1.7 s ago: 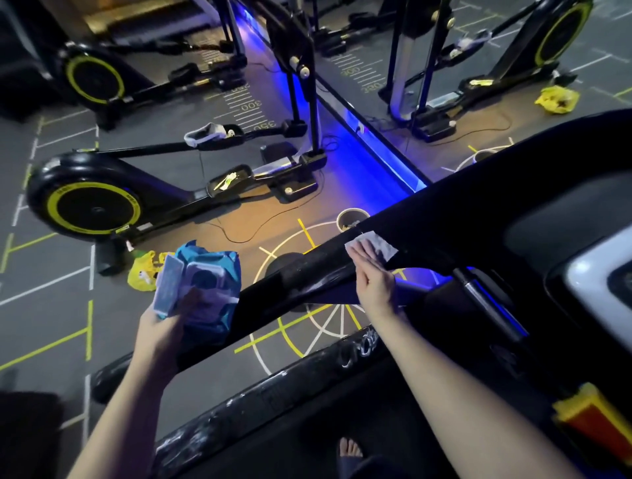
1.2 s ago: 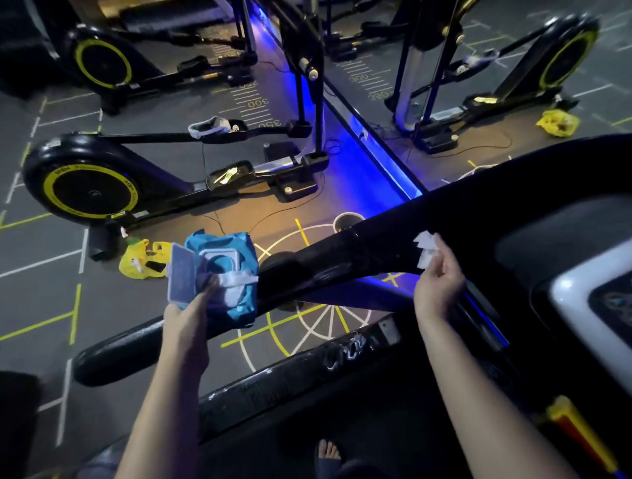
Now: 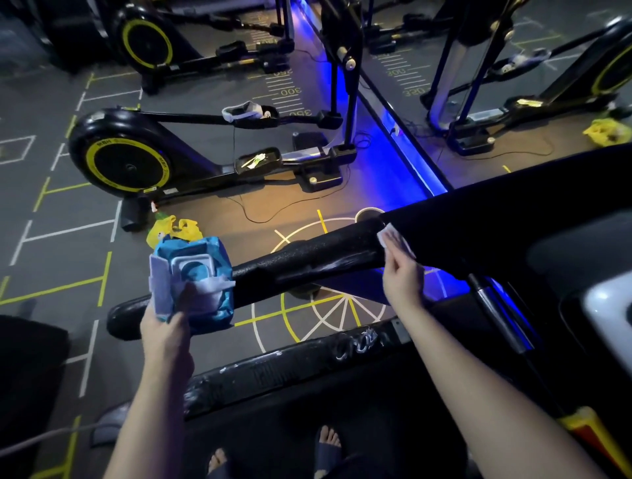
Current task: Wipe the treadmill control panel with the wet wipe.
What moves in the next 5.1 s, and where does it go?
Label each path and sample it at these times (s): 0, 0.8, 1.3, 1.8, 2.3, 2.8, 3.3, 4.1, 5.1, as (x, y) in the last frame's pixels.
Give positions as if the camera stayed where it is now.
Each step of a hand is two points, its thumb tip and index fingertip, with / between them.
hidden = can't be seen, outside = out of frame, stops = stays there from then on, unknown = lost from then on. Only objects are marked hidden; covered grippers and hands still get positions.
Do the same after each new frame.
blue wet wipe pack: (196, 283) (187, 282) (205, 284) (215, 283) (222, 284) (218, 284) (215, 286) (210, 295) (176, 291)
white wet wipe: (392, 238) (320, 263) (372, 248) (371, 258) (374, 254) (320, 262) (395, 248) (330, 266) (352, 267)
white wet wipe: (213, 286) (207, 283) (226, 285) (234, 283) (240, 286) (237, 284) (234, 288) (230, 295) (197, 290)
left hand: (191, 286)/(181, 270) (185, 284)/(177, 277) (206, 288)/(200, 279) (216, 285)/(212, 279) (220, 284)/(212, 273) (219, 286)/(215, 278) (215, 288)/(207, 279) (210, 298)/(202, 289) (174, 294)/(162, 284)
right hand: (392, 254)/(383, 234) (339, 266)/(327, 251) (370, 270)/(362, 245) (388, 265)/(382, 251) (371, 263)/(373, 257) (321, 267)/(317, 263) (392, 250)/(394, 249) (325, 267)/(333, 269) (361, 252)/(365, 257)

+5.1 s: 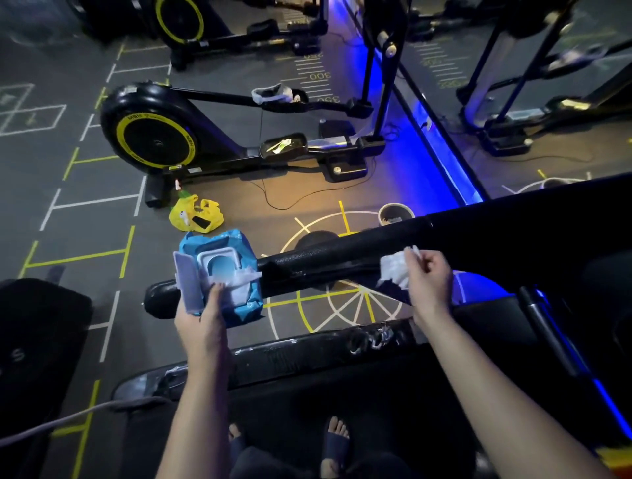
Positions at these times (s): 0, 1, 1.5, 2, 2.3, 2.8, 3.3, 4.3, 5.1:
blue wet wipe pack: (221, 278) (201, 293) (223, 294) (227, 295) (228, 294) (216, 294) (215, 290) (227, 306) (232, 221)
white wet wipe: (396, 268) (309, 279) (390, 254) (373, 248) (311, 254) (394, 250) (370, 256) (355, 341) (320, 267)
white wet wipe: (241, 278) (224, 295) (244, 297) (247, 298) (249, 297) (237, 298) (238, 295) (246, 314) (249, 229)
left hand: (219, 280)/(208, 269) (203, 295)/(187, 281) (222, 298)/(212, 288) (224, 300)/(212, 289) (226, 298)/(215, 286) (216, 299)/(205, 288) (216, 296)/(203, 284) (224, 314)/(217, 306) (231, 223)/(223, 216)
right hand: (408, 253)/(411, 259) (309, 286)/(314, 289) (411, 261)/(408, 254) (381, 261)/(380, 256) (326, 266)/(321, 263) (400, 263)/(399, 257) (381, 266)/(379, 264) (358, 343)/(357, 339) (329, 258)/(329, 257)

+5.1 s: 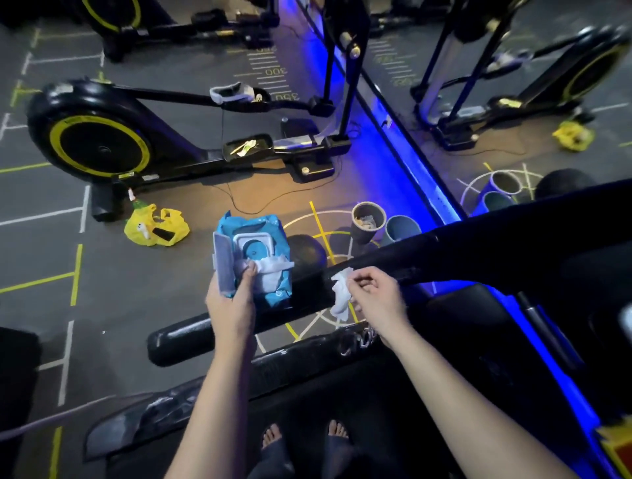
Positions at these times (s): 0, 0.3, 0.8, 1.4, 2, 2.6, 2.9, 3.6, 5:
blue wet wipe pack: (254, 260) (293, 209) (355, 163) (350, 176) (221, 300) (178, 335) (174, 332) (205, 328) (264, 263)
white wet wipe: (342, 293) (378, 231) (418, 197) hidden hidden hidden hidden hidden hidden
white wet wipe: (274, 266) (309, 213) (368, 170) (365, 185) (224, 307) (198, 321) (185, 339) (267, 321) (405, 269)
left hand: (255, 263)/(242, 254) (292, 210)/(286, 205) (356, 163)/(349, 164) (351, 180)/(344, 176) (216, 301)/(214, 290) (178, 336)/(173, 314) (181, 347)/(169, 317) (207, 342)/(196, 314) (273, 267)/(249, 256)
right hand: (349, 283)/(350, 283) (385, 225)/(386, 223) (418, 188)/(416, 193) (412, 177)/(412, 176) (232, 318)/(237, 302) (212, 324)/(215, 315) (176, 341)/(190, 348) (304, 318)/(287, 306) (409, 282)/(413, 238)

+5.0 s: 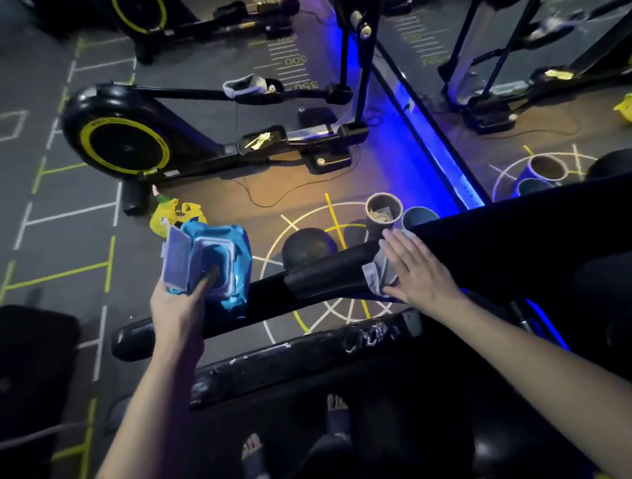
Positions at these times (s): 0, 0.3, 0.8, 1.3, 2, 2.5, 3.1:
blue wet wipe pack: (209, 265) (186, 271) (122, 308) (70, 336) outside (69, 334) (160, 301)
white wet wipe: (380, 272) (351, 284) (232, 321) (238, 310) (79, 353) (291, 383) (371, 310)
left hand: (216, 269)/(196, 258) (193, 271)/(172, 261) (126, 308)/(99, 298) (75, 332)/(44, 330) outside (72, 337)/(57, 321) (163, 308)/(142, 286)
right hand: (385, 286)/(388, 237) (357, 301)/(358, 241) (244, 302)/(234, 282) (256, 325)/(241, 270) (97, 346)/(98, 343) (293, 378)/(291, 386) (378, 307)/(382, 306)

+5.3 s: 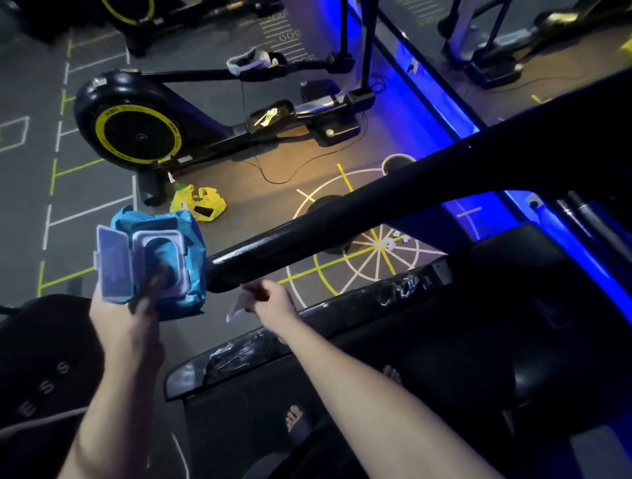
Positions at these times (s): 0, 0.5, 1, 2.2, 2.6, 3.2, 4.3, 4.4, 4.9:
blue wet wipe pack: hidden (86, 291) (37, 325) (47, 353) (50, 351) (51, 342) (104, 318) (109, 317) (103, 330)
white wet wipe: (240, 303) (243, 279) (161, 326) hidden hidden hidden (260, 270) (250, 264) (212, 297)
right hand: (241, 299)/(240, 292) (248, 267)/(251, 275) (163, 316)/(163, 317) (207, 289)/(206, 284) (227, 330)/(205, 320) (210, 297)/(213, 297) (261, 274)/(252, 270) (250, 268)/(245, 264) (210, 299)/(210, 298)

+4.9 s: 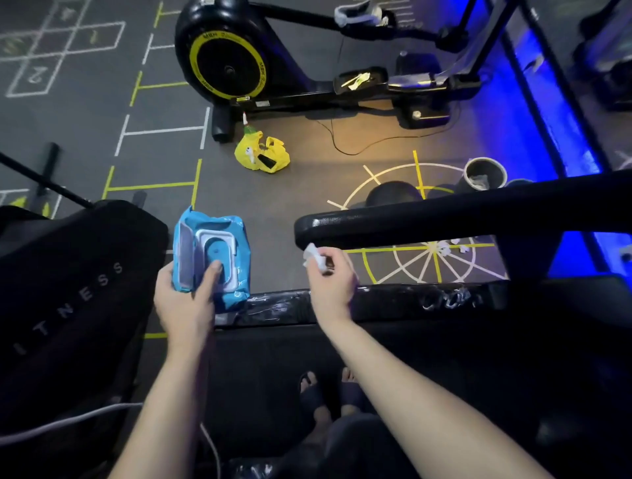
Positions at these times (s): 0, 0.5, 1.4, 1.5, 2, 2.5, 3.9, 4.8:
blue wet wipe pack: (213, 257) (217, 251) (188, 210) (187, 207) (232, 221) (380, 225) outside outside
white wet wipe: (315, 257) (285, 266) (291, 223) (277, 251) (307, 305) (505, 322) outside outside
left hand: (217, 264)/(194, 261) (223, 258)/(198, 254) (188, 213)/(174, 201) (183, 209)/(176, 197) (230, 226)/(223, 209) (387, 233)/(361, 215) outside outside
right hand: (312, 258)/(313, 257) (295, 275)/(287, 270) (294, 232)/(293, 231) (293, 250)/(291, 250) (318, 318)/(307, 309) (490, 321)/(499, 319) outside unknown

